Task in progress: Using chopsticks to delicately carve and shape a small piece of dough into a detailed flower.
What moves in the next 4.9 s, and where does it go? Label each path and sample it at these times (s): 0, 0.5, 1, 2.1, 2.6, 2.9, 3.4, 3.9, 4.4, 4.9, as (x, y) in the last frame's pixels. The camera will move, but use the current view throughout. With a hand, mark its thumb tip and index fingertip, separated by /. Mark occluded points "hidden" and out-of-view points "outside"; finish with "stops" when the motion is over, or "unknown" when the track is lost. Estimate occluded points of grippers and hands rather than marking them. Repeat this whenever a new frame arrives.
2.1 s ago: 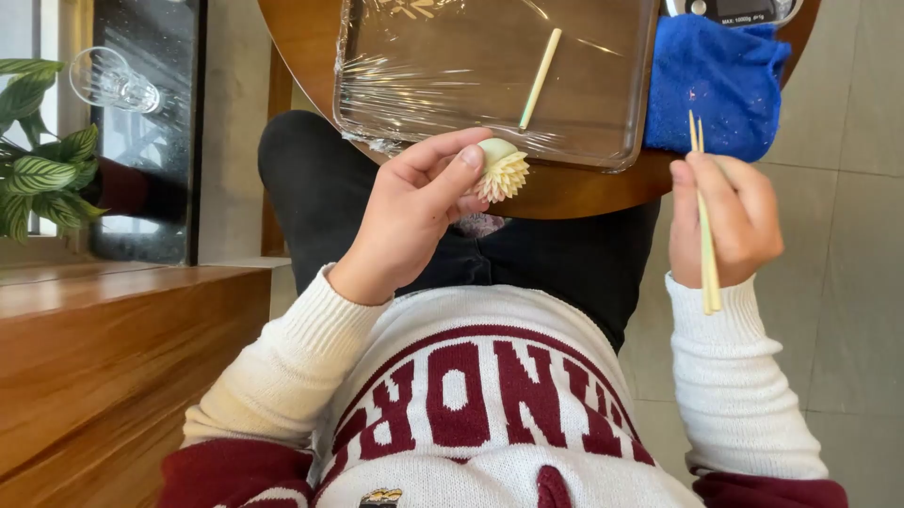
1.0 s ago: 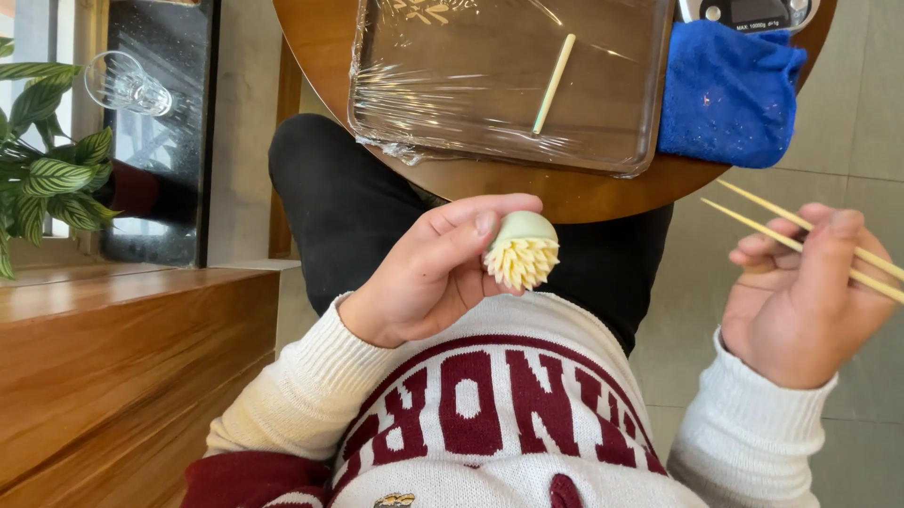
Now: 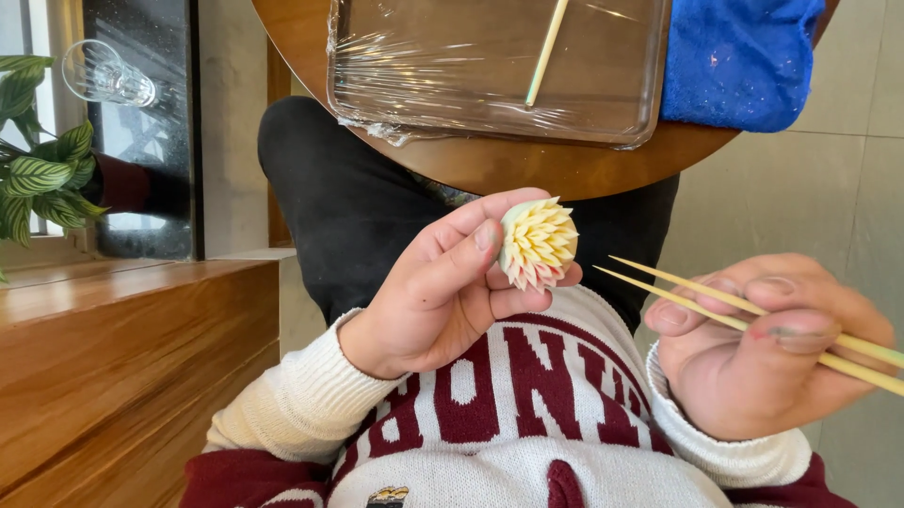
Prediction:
green and yellow dough flower: (538, 244) (545, 252) (545, 256) (537, 264) (542, 269) (541, 269) (541, 270) (541, 280) (544, 283) (535, 280)
pair of pointed wooden chopsticks: (756, 319) (745, 327) (739, 324) (749, 340) (748, 333) (743, 330) (740, 326) (741, 333) stops
left hand: (491, 229)/(543, 197) (501, 239)/(554, 212) (502, 241)/(559, 219) (490, 255)/(555, 222) (496, 264)/(551, 222) (496, 264)/(550, 222) (499, 265)/(550, 223) (497, 274)/(554, 231) (499, 283)/(551, 230) (493, 288)/(531, 228)
right hand: (799, 319)/(784, 301) (773, 314)/(759, 323) (767, 318)/(739, 314) (803, 337)/(758, 333) (771, 317)/(740, 314) (769, 314)/(732, 309) (757, 297)/(714, 303) (749, 303)/(709, 317) (738, 314)/(748, 332) (751, 305)/(716, 321)

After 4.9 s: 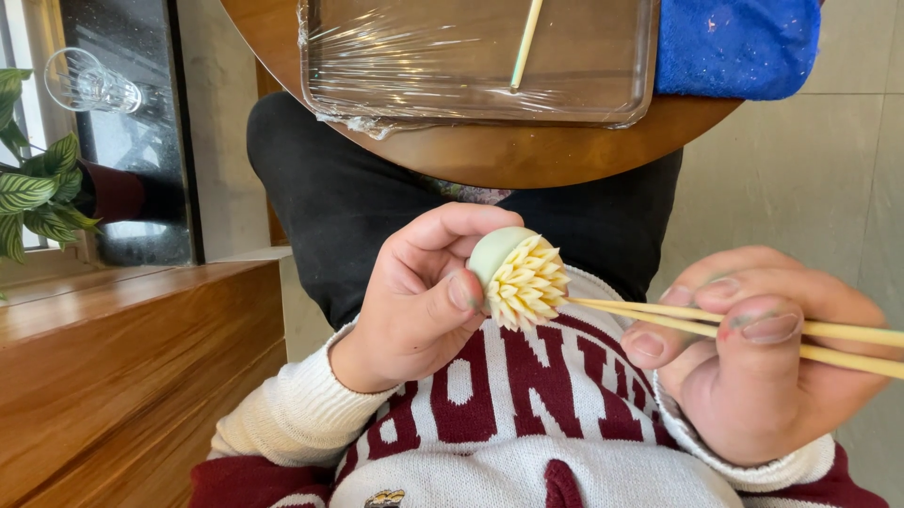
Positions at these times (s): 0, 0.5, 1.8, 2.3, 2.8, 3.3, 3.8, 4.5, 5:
green and yellow dough flower: (518, 277) (507, 265) (480, 170) (490, 201) (509, 220) (518, 221) (520, 224) (542, 264) (545, 274)
pair of pointed wooden chopsticks: (742, 326) (750, 332) (833, 119) (869, 92) outside outside outside (774, 341) (755, 346)
left hand: (472, 289)/(513, 221) (456, 258)/(519, 208) (434, 146)/(488, 141) (448, 170)/(510, 168) (468, 190)/(524, 184) (476, 196)/(526, 187) (478, 202)/(524, 187) (487, 257)/(554, 226) (493, 268)/(568, 235)
right hand: (750, 294)/(714, 310) (804, 314)/(758, 335) (816, 75)/(783, 93) (848, 42)/(809, 61) outside/(887, 39) outside/(897, 55) (902, 79)/(887, 80) (822, 362)/(805, 329) (791, 360)/(774, 325)

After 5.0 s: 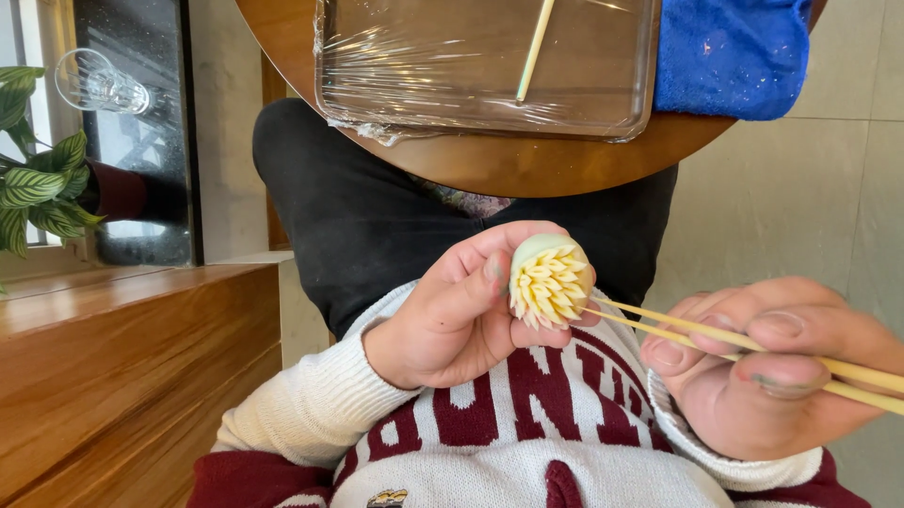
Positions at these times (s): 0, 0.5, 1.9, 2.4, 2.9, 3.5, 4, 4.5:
green and yellow dough flower: (549, 279) (547, 282) (536, 276) (539, 277) (537, 277) (533, 290) (534, 302) (542, 304)
pair of pointed wooden chopsticks: (751, 350) (745, 348) (748, 344) (752, 333) (747, 331) (746, 333) (746, 340) (750, 347)
left hand: (500, 271)/(571, 242) (496, 271)/(571, 245) (488, 267)/(545, 228) (490, 271)/(544, 229) (489, 274)/(540, 230) (483, 280)/(544, 240) (486, 289)/(548, 251) (493, 298)/(549, 255)
right hand: (786, 363)/(769, 331) (767, 361)/(745, 327) (812, 334)/(770, 332) (783, 322)/(748, 315) (764, 313)/(722, 308) (757, 317)/(715, 314) (750, 308)/(711, 317) (748, 313)/(718, 327)

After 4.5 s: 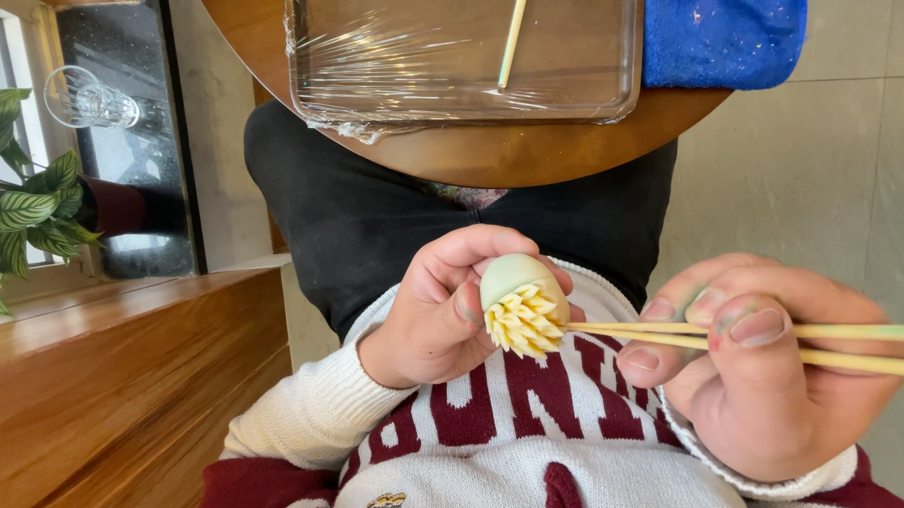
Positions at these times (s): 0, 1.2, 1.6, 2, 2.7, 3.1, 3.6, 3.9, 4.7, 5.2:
green and yellow dough flower: (524, 302) (517, 263) (503, 261) (501, 273) (531, 289) (534, 291) (532, 296) (530, 301) (524, 289) (526, 291)
pair of pointed wooden chopsticks: (742, 337) (764, 316) (794, 95) (807, 103) (724, 361) (721, 365) (718, 364) (723, 366) (746, 331) (739, 326)
left hand: (471, 299)/(531, 250) (463, 264)/(513, 221) (453, 241)/(527, 214) (457, 249)/(533, 223) (481, 266)/(554, 236) (486, 267)/(561, 243) (482, 273)/(563, 247) (479, 276)/(562, 250) (474, 281)/(536, 229) (476, 282)/(533, 230)
right hand: (738, 301)/(709, 317) (821, 294)/(788, 302) (792, 53)/(762, 69) (803, 62)/(777, 79) (782, 393)/(743, 369) (771, 385)/(739, 366) (756, 383)/(729, 374) (762, 385)/(734, 376) (784, 306)/(744, 309) (769, 305)/(726, 309)

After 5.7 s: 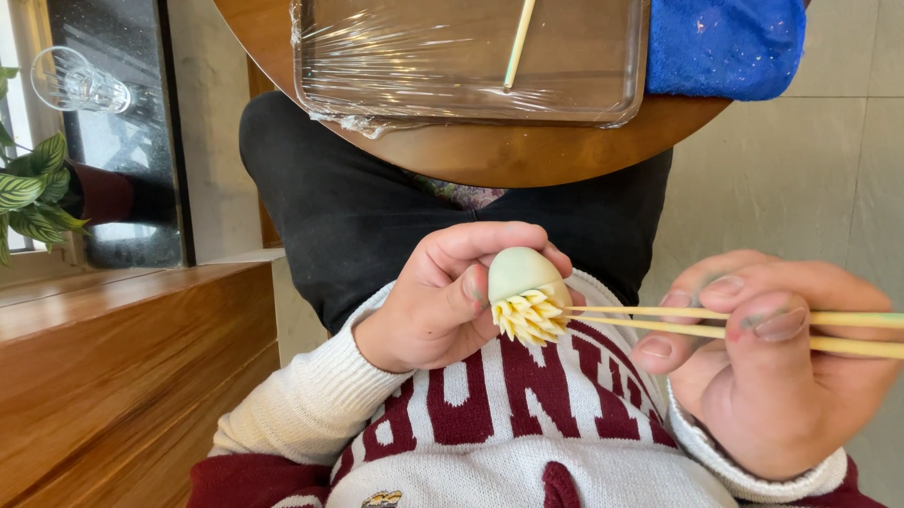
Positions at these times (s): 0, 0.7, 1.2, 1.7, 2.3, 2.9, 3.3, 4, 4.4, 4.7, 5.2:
green and yellow dough flower: (528, 294) (530, 311) (535, 306) (530, 294) (523, 270) (515, 240) (508, 199) (501, 187) (515, 259) (514, 286) (517, 289)
pair of pointed wooden chopsticks: (737, 325) (739, 331) (744, 340) (746, 344) (867, 168) (832, 138) (824, 173) (826, 189) (787, 251) (741, 327) (719, 334)
left hand: (479, 283)/(540, 233) (482, 301)/(542, 252) (486, 297)/(541, 245) (481, 290)/(529, 237) (482, 259)/(529, 198) (484, 231)/(513, 192) (474, 186)/(497, 180) (462, 175)/(489, 172) (482, 241)/(524, 209) (481, 261)/(532, 233) (482, 265)/(538, 235)
right hand: (761, 299)/(716, 302) (746, 299)/(711, 316) (761, 323)/(724, 328) (782, 326)/(745, 329) (882, 127)/(839, 140) (821, 92)/(801, 106) (810, 108)/(788, 110) (805, 124)/(788, 127) (867, 234)/(817, 235) (797, 331)/(759, 320) (753, 325)/(709, 319)

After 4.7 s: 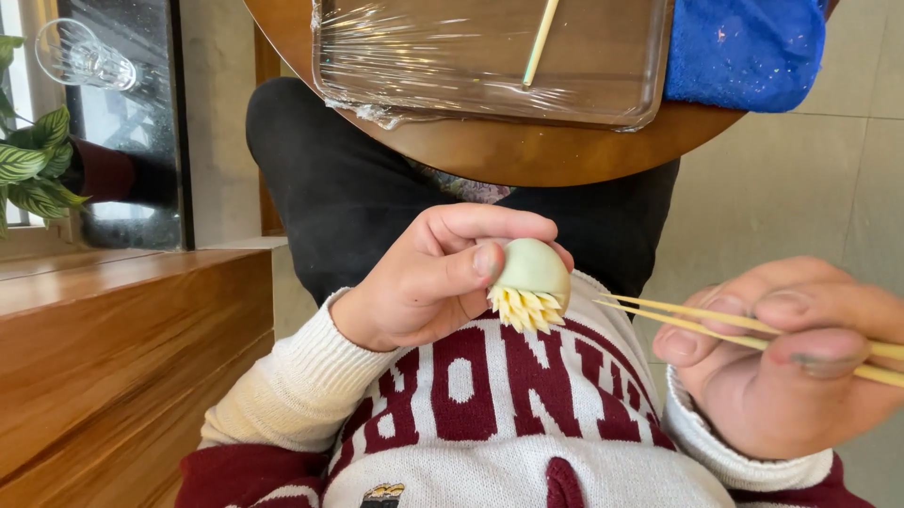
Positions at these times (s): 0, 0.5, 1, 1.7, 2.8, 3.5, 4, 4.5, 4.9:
green and yellow dough flower: (530, 282) (532, 286) (528, 290) (525, 294) (532, 293) (530, 301) (533, 309) (539, 309) (535, 289)
pair of pointed wooden chopsticks: (756, 333) (735, 339) (734, 339) (741, 343) (734, 336) (733, 331) (736, 330) (742, 337) (745, 342)
left hand: (497, 256)/(549, 230) (499, 259)/(555, 233) (493, 261)/(555, 237) (485, 269)/(547, 237) (485, 289)/(536, 236) (482, 295)/(539, 245) (484, 304)/(540, 250) (490, 303)/(545, 252) (494, 282)/(536, 239)
right hand: (813, 339)/(773, 328) (772, 331)/(724, 324) (755, 333)/(715, 343) (754, 335)/(746, 356) (758, 318)/(718, 324) (759, 303)/(715, 314) (758, 301)/(712, 312) (759, 313)/(719, 324) (771, 319)/(746, 344)

